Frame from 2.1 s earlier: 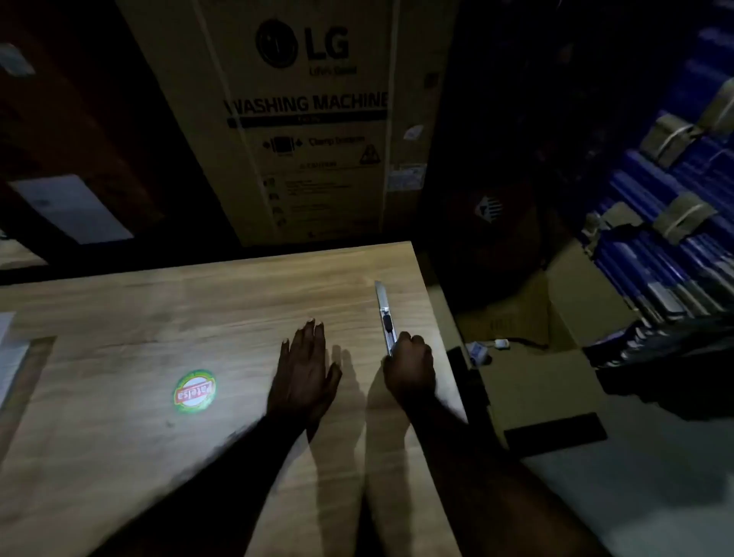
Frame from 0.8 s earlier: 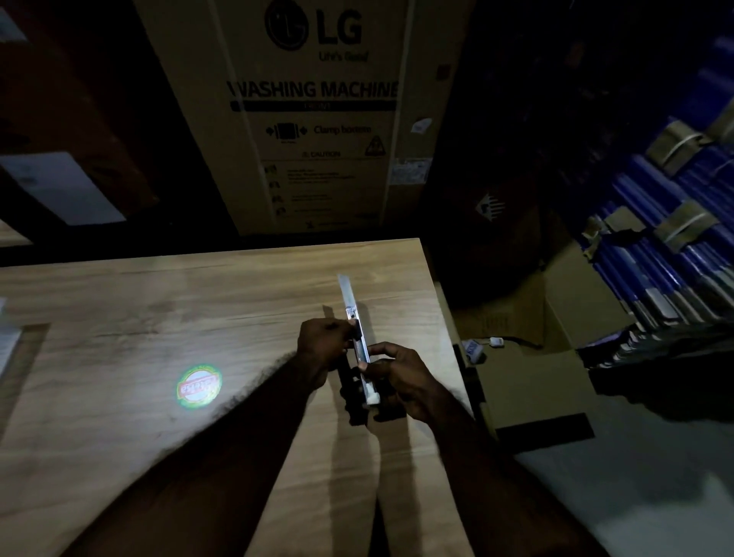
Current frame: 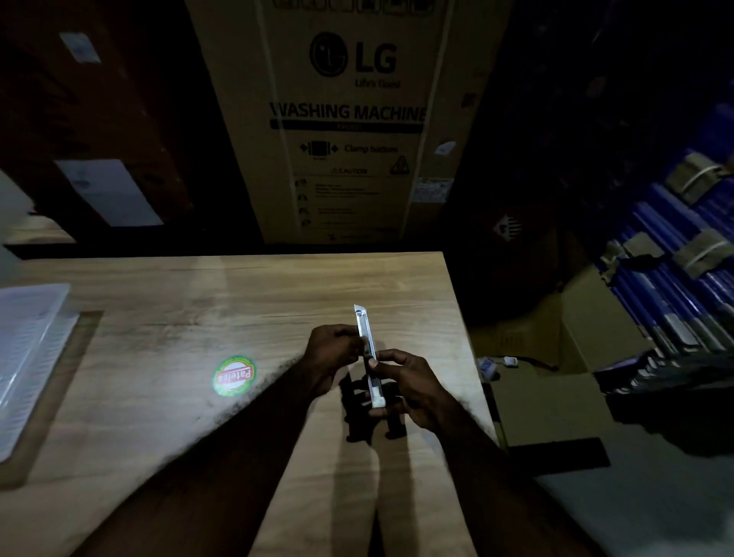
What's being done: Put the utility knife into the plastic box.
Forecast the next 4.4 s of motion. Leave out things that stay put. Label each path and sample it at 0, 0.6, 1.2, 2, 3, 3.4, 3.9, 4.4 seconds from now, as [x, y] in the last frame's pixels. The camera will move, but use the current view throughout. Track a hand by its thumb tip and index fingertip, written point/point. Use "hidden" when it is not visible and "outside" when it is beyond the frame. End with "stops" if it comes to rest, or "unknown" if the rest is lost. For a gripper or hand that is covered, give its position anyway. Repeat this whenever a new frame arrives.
silver utility knife: [369, 356] [361, 366] [366, 366] [334, 346] outside outside [11, 367] [9, 367]
translucent plastic box lid: [21, 345] [21, 345] [21, 345] [21, 345] [21, 345] [24, 376] [30, 380] [33, 379]
left hand: [367, 347]/[369, 338] [356, 355]/[357, 346] [361, 354]/[362, 343] [326, 334]/[324, 320] outside outside outside [1, 370]/outside
right hand: [366, 365]/[365, 366] [366, 394]/[355, 374] [364, 387]/[360, 377] [331, 365]/[330, 358] [0, 407]/[1, 405] outside [14, 384]/[5, 380] [12, 394]/outside

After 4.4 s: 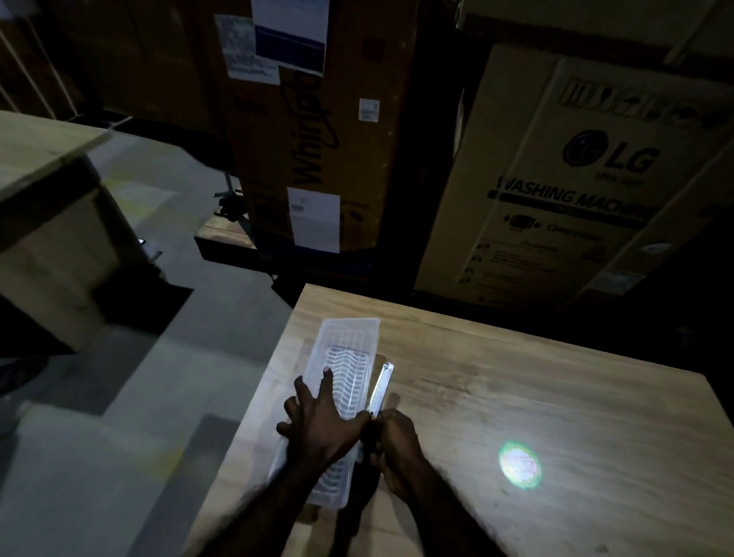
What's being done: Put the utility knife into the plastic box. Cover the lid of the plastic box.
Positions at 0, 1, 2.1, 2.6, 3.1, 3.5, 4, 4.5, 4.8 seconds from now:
silver utility knife: [374, 408] [394, 477] [390, 423] [370, 406] [370, 406] [363, 406] stops
translucent plastic box lid: [330, 405] [335, 408] [335, 405] [340, 397] [298, 391] [298, 393] [339, 404] stops
left hand: [372, 411]/[326, 366] [377, 419]/[338, 374] [372, 401]/[343, 369] [373, 393]/[344, 362] [310, 376]/[320, 379] [310, 377]/[318, 383] [377, 407]/[341, 364] [371, 421]/[347, 390] [367, 410]/[349, 384]
right hand: [371, 434]/[367, 429] [377, 497]/[381, 501] [382, 438]/[381, 437] [369, 411]/[367, 420] [370, 413]/[371, 408] [369, 415]/[369, 404] [384, 393]/[384, 379] [382, 400]/[381, 370] [375, 400]/[386, 359]

